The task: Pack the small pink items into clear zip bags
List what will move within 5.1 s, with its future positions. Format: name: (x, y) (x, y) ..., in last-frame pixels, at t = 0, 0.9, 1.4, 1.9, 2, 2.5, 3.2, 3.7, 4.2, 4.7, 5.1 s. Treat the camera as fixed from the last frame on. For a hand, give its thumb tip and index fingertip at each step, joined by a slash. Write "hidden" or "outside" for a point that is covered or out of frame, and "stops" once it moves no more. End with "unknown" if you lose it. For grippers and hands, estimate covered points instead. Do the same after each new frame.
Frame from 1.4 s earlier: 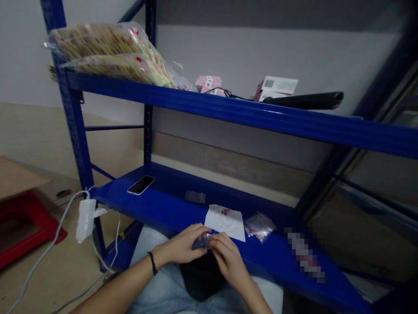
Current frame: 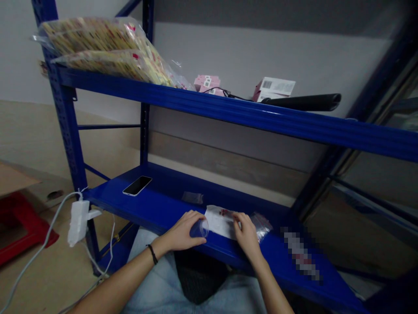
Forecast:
small clear zip bag: (200, 229) (214, 216) (217, 220) (215, 219) (215, 217) (210, 217) (212, 217) (212, 215) (205, 213) (210, 213) (211, 213)
left hand: (205, 241)/(207, 222) (219, 222)/(218, 209) (222, 228)/(221, 214) (222, 225)/(219, 213) (221, 224)/(218, 213) (215, 215)/(215, 208) (217, 220)/(216, 208) (218, 218)/(218, 209) (205, 204)/(207, 200) (210, 207)/(211, 202) (213, 210)/(213, 203)
right hand: (234, 219)/(229, 217) (227, 216)/(222, 216) (227, 215)/(222, 216) (223, 210)/(220, 214) (230, 207)/(225, 208) (227, 211)/(223, 213) (229, 205)/(225, 208) (229, 203)/(224, 201) (225, 215)/(219, 215) (225, 213)/(221, 216) (227, 203)/(226, 203)

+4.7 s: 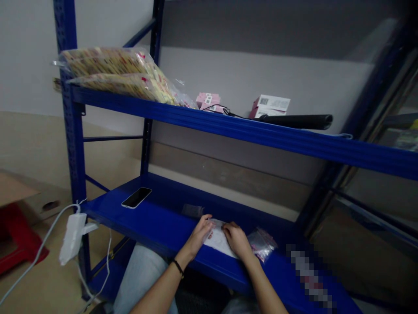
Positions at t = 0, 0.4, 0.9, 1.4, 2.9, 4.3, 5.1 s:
small clear zip bag: (211, 229) (211, 229) (214, 243) (209, 295) (204, 306) (254, 240) (259, 242)
left hand: (211, 222)/(212, 216) (214, 226)/(214, 218) (220, 235)/(227, 230) (204, 275)/(203, 287) (205, 285)/(200, 296) (211, 265)/(217, 246) (208, 265)/(213, 247)
right hand: (227, 229)/(223, 232) (229, 218)/(227, 218) (222, 238)/(217, 239) (220, 274)/(217, 268) (208, 284)/(209, 294) (261, 235)/(259, 242) (270, 237)/(263, 231)

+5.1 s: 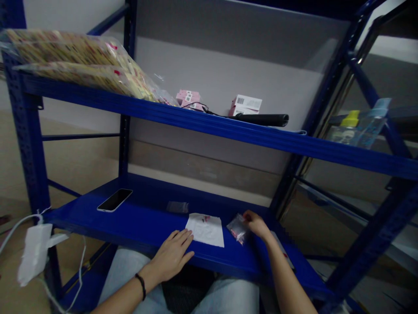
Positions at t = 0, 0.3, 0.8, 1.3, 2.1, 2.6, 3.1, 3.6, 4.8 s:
small clear zip bag: hidden (182, 208) (183, 203) (187, 239) (194, 224) (196, 221) (200, 221) (197, 220) (197, 219)
left hand: (193, 255)/(197, 238) (184, 214)/(183, 205) (186, 210)/(186, 200) (189, 258)/(196, 239) (200, 234)/(200, 222) (201, 226)/(197, 217) (205, 227)/(199, 219) (202, 225)/(197, 216) (201, 223)/(197, 216)
right hand: (248, 222)/(242, 218) (245, 218)/(243, 207) (233, 234)/(227, 233) (194, 250)/(185, 249) (210, 216)/(206, 218) (209, 215)/(207, 217) (211, 219)/(207, 220) (208, 215)/(205, 216) (211, 217)/(208, 220)

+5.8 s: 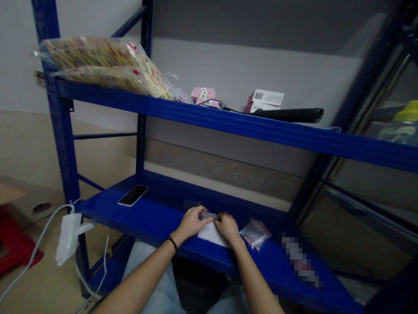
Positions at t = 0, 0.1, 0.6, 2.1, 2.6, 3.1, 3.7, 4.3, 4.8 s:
small clear zip bag: (207, 216) (206, 217) (206, 230) (204, 284) (204, 283) (204, 286) (203, 293) (252, 236) (258, 232)
left hand: (211, 219)/(207, 211) (210, 220)/(206, 212) (212, 227)/(213, 223) (202, 264)/(200, 274) (202, 265)/(196, 280) (205, 272)/(200, 285) (204, 282)/(201, 290) (198, 210)/(198, 202) (204, 214)/(204, 202)
right hand: (217, 220)/(216, 222) (217, 219)/(216, 222) (214, 227)/(208, 223) (218, 268)/(216, 272) (217, 267)/(216, 274) (212, 273)/(213, 284) (203, 282)/(206, 288) (261, 230)/(259, 234) (244, 226)/(237, 223)

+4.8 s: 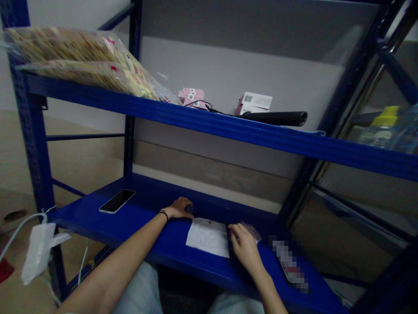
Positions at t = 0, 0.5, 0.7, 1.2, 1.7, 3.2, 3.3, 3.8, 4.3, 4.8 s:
small clear zip bag: (189, 209) (192, 214) (194, 214) (199, 217) (197, 221) (201, 224) (201, 223) (203, 220) (205, 220) (208, 222)
left hand: (193, 219)/(194, 207) (196, 227)/(198, 210) (200, 224)/(199, 210) (206, 226)/(202, 215) (202, 229)/(200, 215) (206, 233)/(200, 221) (207, 230)/(201, 219) (208, 224)/(203, 217) (211, 224)/(205, 217) (212, 225)/(211, 217)
right hand: (233, 232)/(227, 229) (214, 221)/(210, 223) (212, 213)/(209, 215) (205, 210)/(202, 214) (211, 221)/(207, 219) (210, 218)/(206, 218) (210, 218)/(206, 217) (209, 215)/(205, 216) (212, 214)/(206, 215) (212, 221)/(212, 227)

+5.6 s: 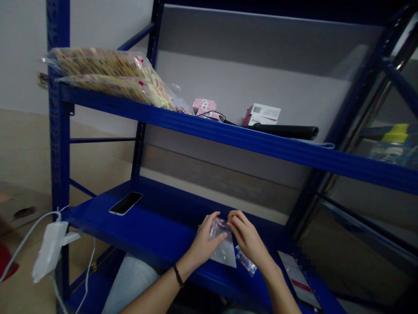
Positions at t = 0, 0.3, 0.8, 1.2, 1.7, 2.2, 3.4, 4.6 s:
small clear zip bag: (221, 237) (218, 242) (207, 247) (199, 291) (196, 298) outside (198, 309) (249, 252)
left hand: (223, 235)/(220, 214) (212, 228)/(217, 229) (206, 231)/(209, 235) (195, 270)/(195, 272) (193, 279)/(191, 289) (199, 294)/(193, 308) (199, 298)/(194, 312) (206, 263)/(209, 258)
right hand: (231, 223)/(228, 229) (229, 230)/(225, 233) (220, 236)/(216, 240) (207, 276)/(208, 269) (207, 285)/(208, 296) (203, 293)/(204, 305) (203, 301)/(203, 311) (259, 244)/(259, 251)

